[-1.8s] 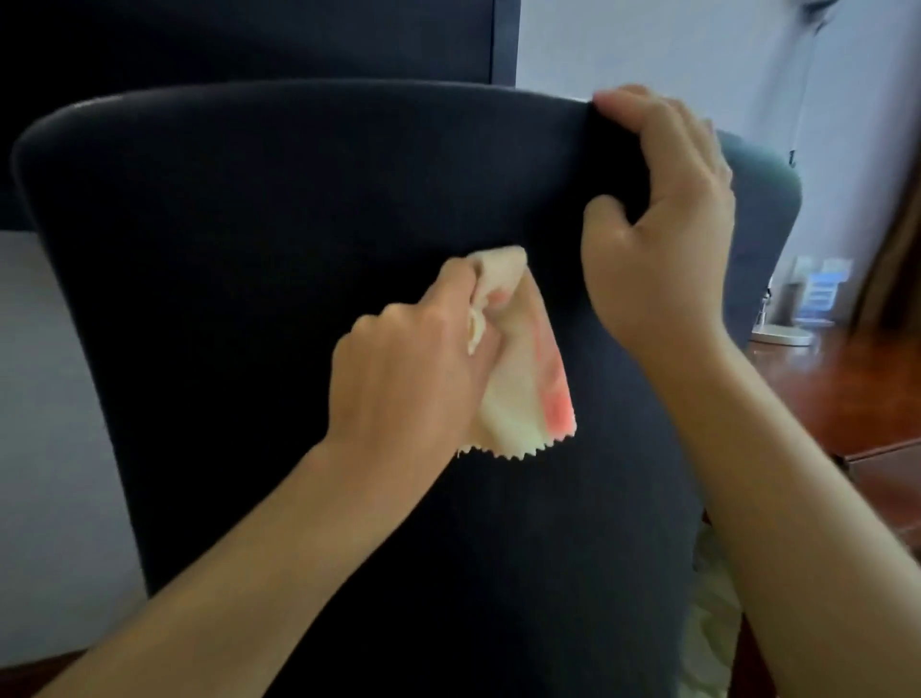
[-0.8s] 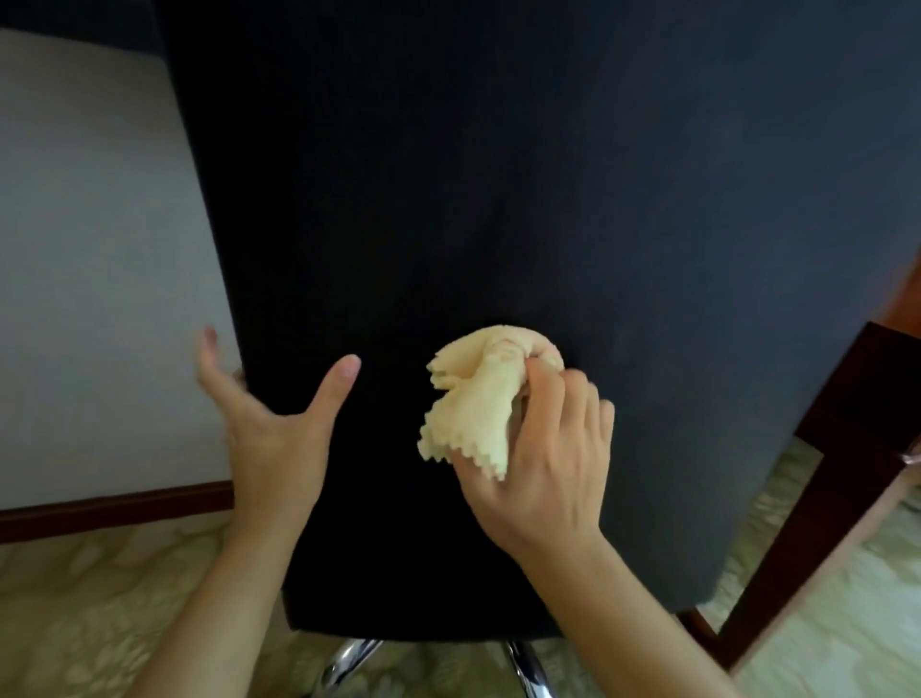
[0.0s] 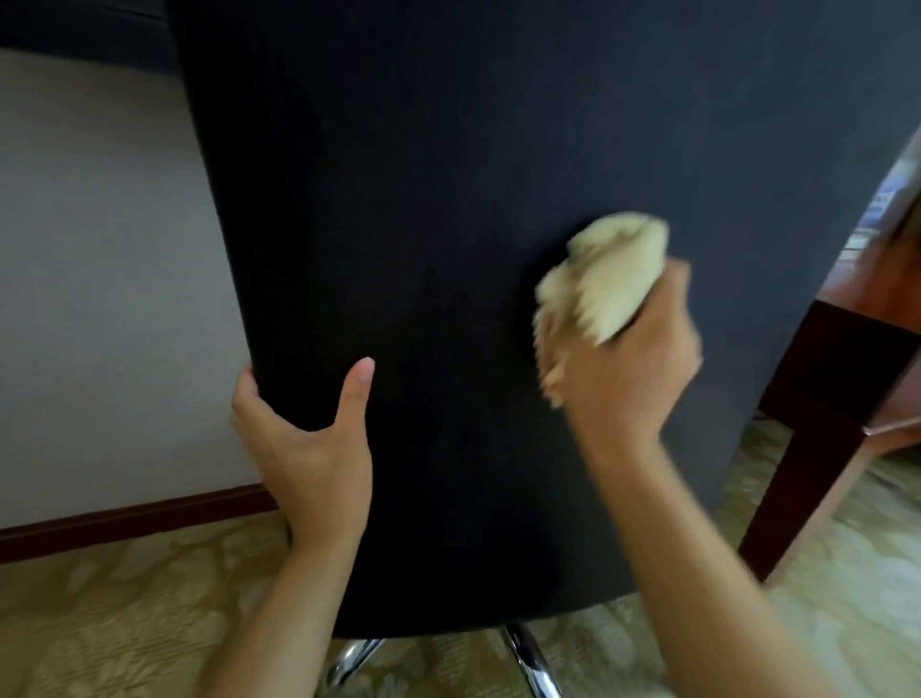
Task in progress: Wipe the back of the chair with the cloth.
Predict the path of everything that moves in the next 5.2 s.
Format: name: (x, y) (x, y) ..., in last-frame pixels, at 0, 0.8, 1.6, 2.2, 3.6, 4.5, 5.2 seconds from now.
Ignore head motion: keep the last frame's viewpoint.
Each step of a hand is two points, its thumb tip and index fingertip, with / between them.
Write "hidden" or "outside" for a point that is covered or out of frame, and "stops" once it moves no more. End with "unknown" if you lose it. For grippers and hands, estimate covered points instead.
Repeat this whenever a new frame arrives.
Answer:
pale yellow cloth: (597, 295) (672, 308) (605, 451) (561, 197) (629, 161) (692, 432) (657, 473)
left hand: (363, 362)/(263, 351) (495, 384)/(495, 321) (487, 389)/(492, 326) (407, 244)/(380, 164) (578, 162)/(564, 77) (675, 301)/(711, 274) (635, 359)/(646, 347)
right hand: (585, 282)/(615, 278) (680, 302)/(695, 299) (590, 436)/(618, 421) (591, 183)/(594, 183) (644, 148)/(647, 137) (702, 434)/(697, 428) (678, 465)/(655, 465)

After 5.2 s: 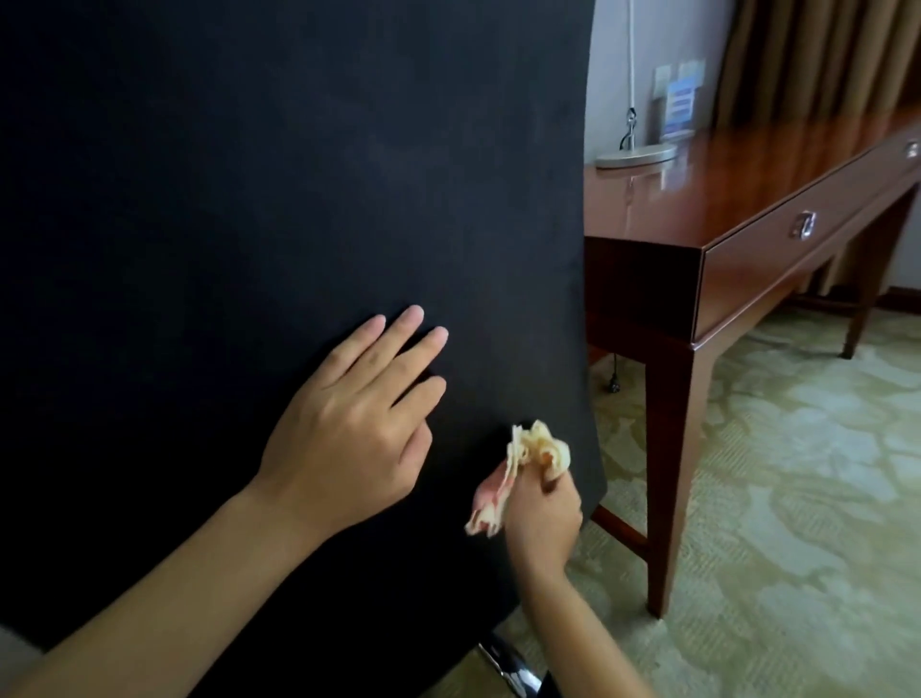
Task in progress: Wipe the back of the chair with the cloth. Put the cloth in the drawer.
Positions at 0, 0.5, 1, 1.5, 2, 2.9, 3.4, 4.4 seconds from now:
pale yellow cloth: (521, 468) (465, 479) (457, 571) (525, 571) (515, 575) (527, 573) (504, 522) hidden
left hand: (414, 396)/(429, 374) (456, 448)/(461, 381) (379, 538)/(386, 506) (457, 536)/(454, 550) (453, 504)/(455, 498) (502, 503)/(485, 473) (483, 484)/(455, 491) unknown
right hand: (536, 452)/(519, 459) (490, 441)/(465, 435) (544, 491)/(546, 540) (487, 471)/(470, 493) (517, 451)/(494, 467) (566, 508)/(556, 475) (550, 452)/(546, 469) unknown

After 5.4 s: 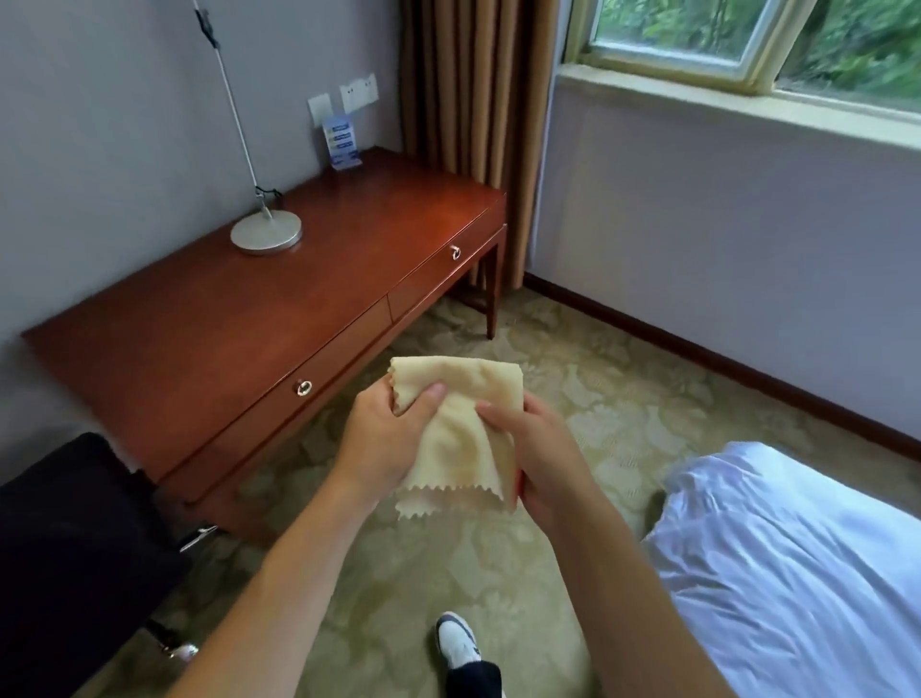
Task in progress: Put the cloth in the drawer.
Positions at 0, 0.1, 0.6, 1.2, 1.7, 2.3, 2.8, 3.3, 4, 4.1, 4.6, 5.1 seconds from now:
pale yellow cloth: (458, 432) (460, 387) (421, 314) (364, 331) (316, 354) (310, 379) (256, 455) (250, 485) (226, 444) (226, 444) hidden hidden
wooden desk drawer with ring pull: (295, 389) (295, 389) (295, 389) (302, 389) (281, 399) (326, 413) (323, 416) (311, 422) (308, 391) (304, 390) (289, 385) (284, 389)
left hand: (440, 385)/(441, 385) (443, 353)/(445, 355) (356, 336)/(366, 345) (306, 391)/(302, 402) (303, 399)/(309, 387) (373, 434)/(378, 434) (319, 488)/(321, 495) (305, 472)/(308, 509) (284, 451)/(284, 454) (272, 441)/(272, 443) (216, 402)/(235, 417) (223, 406)/(237, 425)
right hand: (481, 409)/(469, 397) (481, 374)/(468, 365) (432, 315)/(418, 311) (375, 335)/(363, 332) (329, 353)/(320, 358) (319, 378)/(314, 380) (270, 444)/(259, 453) (268, 470)/(261, 471) (296, 421)/(308, 424) (289, 413)/(304, 434) (269, 359)/(278, 386) (277, 365)/(286, 390)

